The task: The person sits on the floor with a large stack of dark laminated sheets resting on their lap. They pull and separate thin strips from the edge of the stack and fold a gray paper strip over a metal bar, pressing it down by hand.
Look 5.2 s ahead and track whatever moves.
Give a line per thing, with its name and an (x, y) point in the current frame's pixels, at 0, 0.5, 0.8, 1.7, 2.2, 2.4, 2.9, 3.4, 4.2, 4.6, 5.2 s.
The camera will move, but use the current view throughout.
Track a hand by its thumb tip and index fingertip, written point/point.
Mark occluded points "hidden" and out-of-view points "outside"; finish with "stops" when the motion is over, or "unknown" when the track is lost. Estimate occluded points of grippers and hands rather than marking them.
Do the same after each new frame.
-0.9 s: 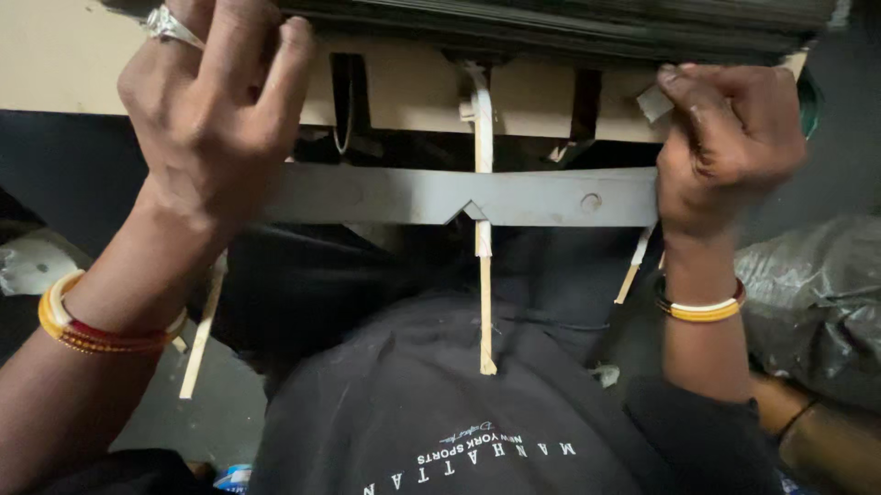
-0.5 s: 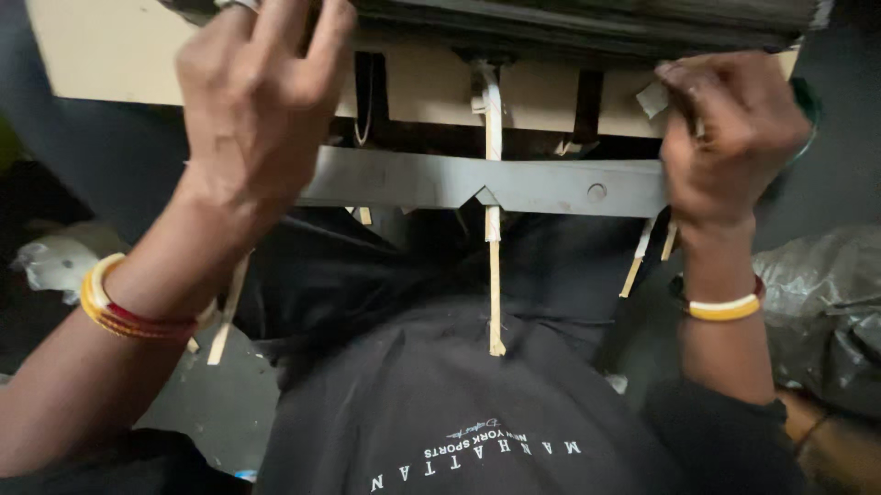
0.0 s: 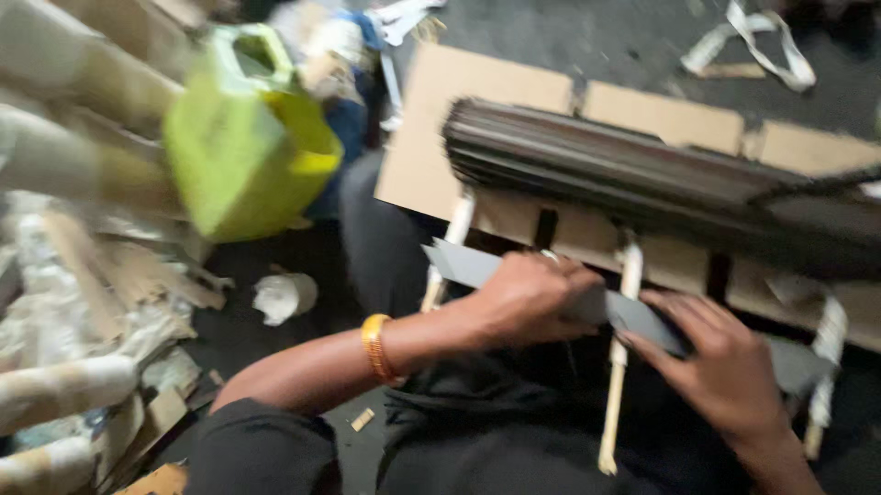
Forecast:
thin gray notched metal strip: (619, 311) (632, 307) (617, 303) (582, 207) (584, 220) (575, 227) (580, 216) (584, 215) (599, 217) (613, 218) (600, 222)
left hand: (591, 333)/(590, 284) (592, 312)/(611, 280) (548, 294)/(574, 271) (446, 157)/(452, 156) (438, 152)/(435, 150) (436, 152)/(438, 148) (446, 172)/(442, 168) (450, 178)/(445, 173) (485, 186)/(485, 171) (470, 182)/(480, 181) (471, 176)/(482, 175)
right hand: (626, 340)/(650, 296) (646, 329)/(684, 309) (657, 326)/(668, 311) (663, 260)/(666, 253) (651, 279)/(654, 258) (641, 276)/(646, 262) (635, 257)/(644, 247) (656, 265)/(668, 261) (685, 247)/(679, 240) (704, 256)/(696, 249) (711, 255)/(687, 245)

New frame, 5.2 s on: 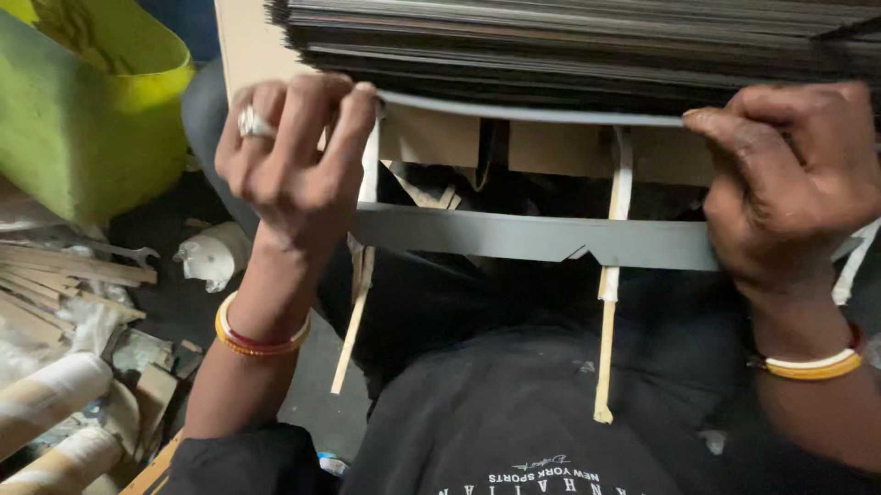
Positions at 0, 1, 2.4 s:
thin gray notched metal strip: (571, 117) (573, 117) (554, 108)
left hand: (346, 82)/(362, 78) (322, 79)/(313, 69) (328, 97)/(312, 87)
right hand: (737, 128)/(703, 120) (718, 148)/(715, 151) (712, 162)/(698, 170)

